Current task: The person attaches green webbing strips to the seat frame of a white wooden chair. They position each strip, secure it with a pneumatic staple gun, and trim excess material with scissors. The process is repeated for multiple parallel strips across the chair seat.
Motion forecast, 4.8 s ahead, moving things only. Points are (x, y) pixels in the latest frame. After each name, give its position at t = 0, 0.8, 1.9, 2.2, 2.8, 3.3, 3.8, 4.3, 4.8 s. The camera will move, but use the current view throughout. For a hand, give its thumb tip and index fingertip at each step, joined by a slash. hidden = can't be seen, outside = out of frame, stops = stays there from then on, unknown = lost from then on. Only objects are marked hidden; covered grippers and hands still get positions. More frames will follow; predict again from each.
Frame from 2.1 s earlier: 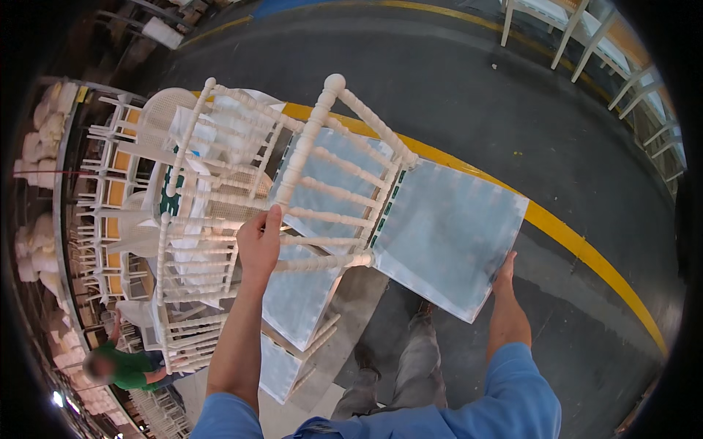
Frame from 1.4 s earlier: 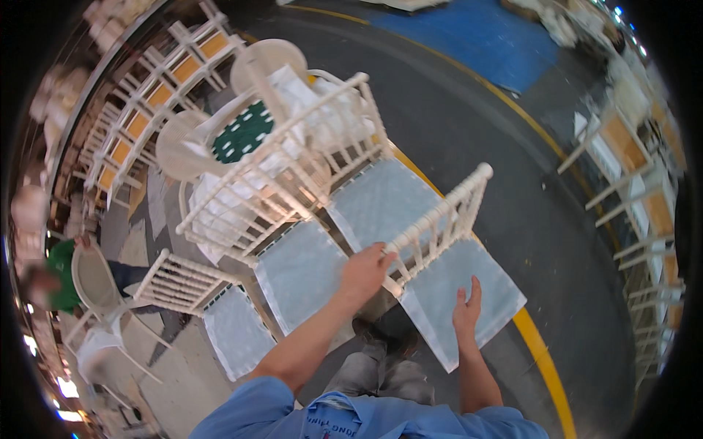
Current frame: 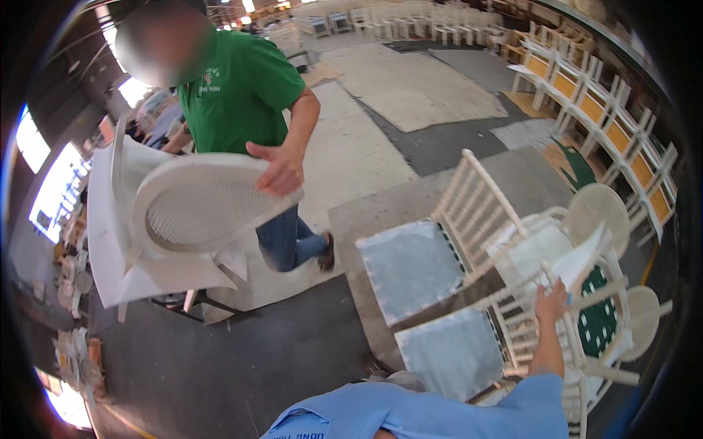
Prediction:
white seatless chair frame: hidden (200, 141) (200, 141) (200, 141) (190, 147) (216, 141) (228, 131) (257, 120) (261, 151)
left hand: (306, 390)/(307, 390) (278, 336)/(279, 338) (186, 183)/(189, 188) (192, 140)/(195, 144) (169, 119)/(166, 124) (221, 108)/(224, 108) (228, 103)/(234, 100) (224, 91)/(232, 85) (222, 104)/(230, 105)
right hand: (541, 284)/(562, 272) (408, 264)/(418, 262) (294, 166)/(299, 171) (276, 106)/(280, 108) (242, 155)/(246, 160) (222, 145)/(228, 150) (221, 168)/(221, 174) (195, 183)/(195, 188) (187, 184)/(189, 189)

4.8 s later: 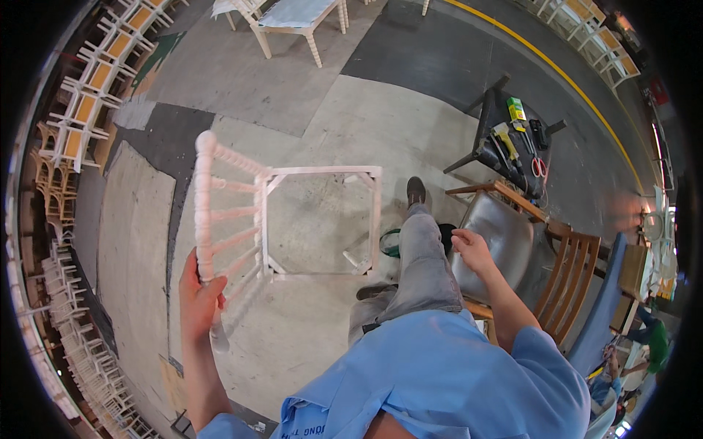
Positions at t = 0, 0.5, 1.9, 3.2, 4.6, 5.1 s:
white seatless chair frame: (280, 223) (293, 201) (330, 201) (345, 202) (330, 195) (330, 195)
green webbing strip with roll: (393, 241) (393, 241) (393, 241) (421, 244) (443, 213) (423, 252)
left hand: (219, 280)/(208, 247) (203, 181)/(183, 166) (395, 225)/(382, 227) (402, 225)/(392, 226) (454, 215)/(430, 204) (388, 277)/(394, 261)
right hand: (452, 238)/(452, 233) (385, 182)/(383, 163) (396, 163)/(394, 154) (447, 253)/(449, 245) (485, 228)/(463, 216) (452, 247)/(443, 245)

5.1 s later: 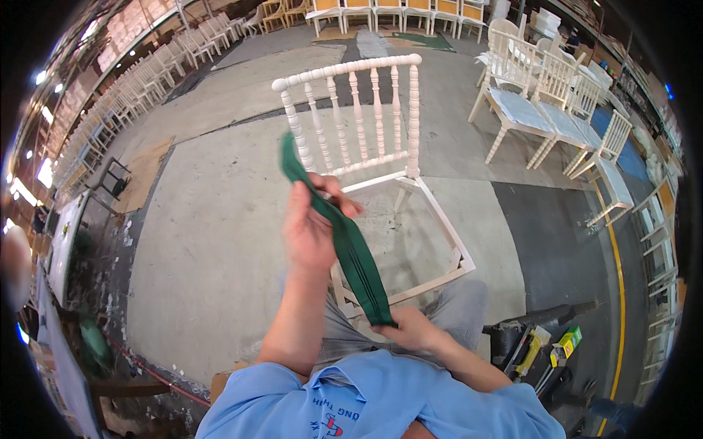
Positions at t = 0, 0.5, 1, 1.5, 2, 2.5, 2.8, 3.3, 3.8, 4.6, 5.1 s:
green webbing strip with roll: (349, 247) (375, 277) (375, 287) (372, 282) (365, 263) (358, 249) (362, 249) (363, 252) (359, 266) (364, 261) (364, 255)
yellow pneumatic staple gun: (532, 350) (532, 350) (532, 350) (532, 350) (532, 350) (532, 350) (532, 350) (532, 350) (532, 350) (541, 299) (366, 207)
left hand: (298, 187)/(321, 185) (375, 283)/(386, 278) (362, 277)/(367, 281) (365, 273)/(364, 274) (357, 241)/(352, 238) (341, 223)/(334, 211) (339, 230)/(336, 211) (349, 219)/(339, 205) (333, 211)/(330, 201) (343, 214)/(340, 203) (346, 217)/(340, 202)
right hand: (377, 332)/(374, 322) (385, 264)/(380, 265) (383, 277)/(384, 274) (380, 270)/(376, 264) (365, 234)/(364, 230) (345, 198)/(346, 198) (346, 201)/(350, 199) (343, 203)/(346, 200) (447, 260)/(448, 257) (536, 299)/(549, 283) (356, 198)/(362, 204)

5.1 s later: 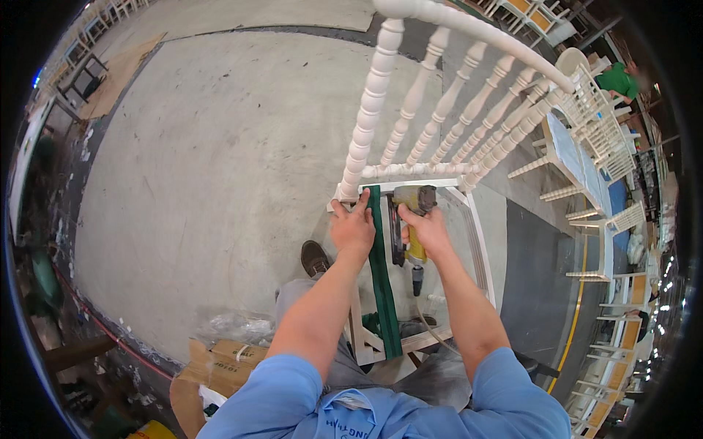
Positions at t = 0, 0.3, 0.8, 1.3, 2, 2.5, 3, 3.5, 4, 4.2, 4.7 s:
white seatless chair frame: (423, 181) (421, 181) (419, 179) (418, 184) (423, 184) (428, 205) (452, 231) (476, 245) (471, 239) stops
green webbing strip with roll: (381, 277) (381, 275) (381, 276) (382, 279) (382, 276) (390, 279) (390, 279) (390, 279) (402, 275) (387, 273) (380, 255)
yellow pneumatic staple gun: (411, 225) (398, 214) (394, 214) (391, 214) (399, 218) (552, 328) (511, 406) (500, 403) stops
left hand: (367, 211)/(366, 188) (367, 215)/(367, 192) (367, 216)/(367, 193) (367, 214)/(367, 197) (365, 214)/(366, 197) (358, 206)/(361, 190) (364, 268)/(346, 247) (392, 264)/(380, 241) (405, 332)/(406, 332) (393, 348)/(391, 348) (394, 326)/(397, 333)
right hand: (399, 205)/(401, 212) (383, 197)/(386, 205) (380, 197)/(386, 207) (375, 199)/(381, 208) (384, 202)/(387, 210) (556, 303)/(552, 300) (521, 393)/(515, 392) (511, 398)/(515, 397) (422, 329)/(416, 329) (389, 335)/(387, 338) (377, 324)/(383, 321)

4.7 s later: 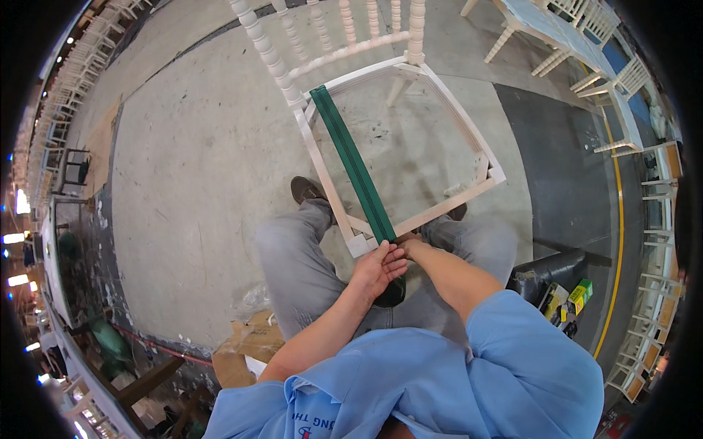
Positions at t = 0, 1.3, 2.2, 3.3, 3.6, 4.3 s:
green webbing strip with roll: (357, 176) (347, 191) (330, 202) (356, 152) (358, 150) (372, 145)
yellow pneumatic staple gun: (552, 302) (552, 302) (552, 302) (549, 321) (558, 305) (424, 218)
left hand: (386, 240)/(395, 246) (334, 257)/(339, 254) (365, 225)/(367, 237) (360, 185)/(370, 191) (377, 199)/(375, 199) (386, 198)/(385, 199)
right hand: (386, 247)/(394, 243) (373, 227)/(369, 232) (355, 197)/(350, 208) (542, 307)/(546, 305) (553, 304)/(564, 292) (402, 215)/(413, 217)

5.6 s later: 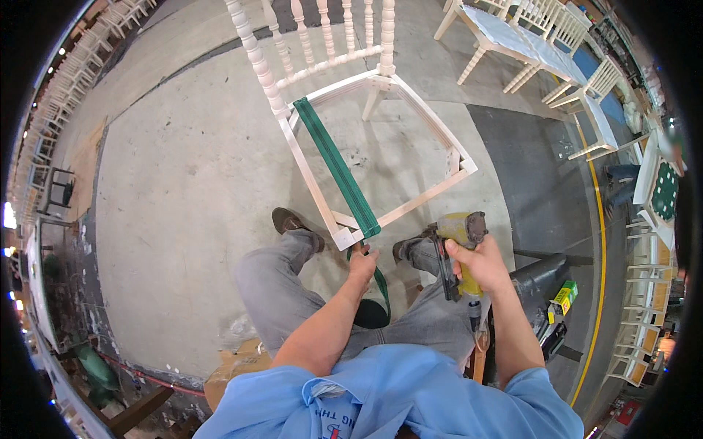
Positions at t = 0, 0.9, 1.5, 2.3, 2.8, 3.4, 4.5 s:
yellow pneumatic staple gun: (461, 252) (408, 238) (396, 244) (538, 309) (512, 299) (475, 295) (424, 262)
metal staple strip: hidden hidden hidden hidden (568, 349) (552, 331) (478, 339)
left hand: (373, 251)/(364, 234) (348, 195)/(357, 202) (351, 195)/(360, 201) (372, 228)/(358, 216) (480, 300)/(486, 278) (460, 286)/(464, 278) (460, 316)/(453, 268)
right hand: (445, 243)/(449, 246) (383, 233)/(395, 237) (373, 240)/(385, 239) (561, 287)/(543, 285) (521, 259)/(483, 253) (533, 332)/(534, 336) (438, 278)/(440, 269)

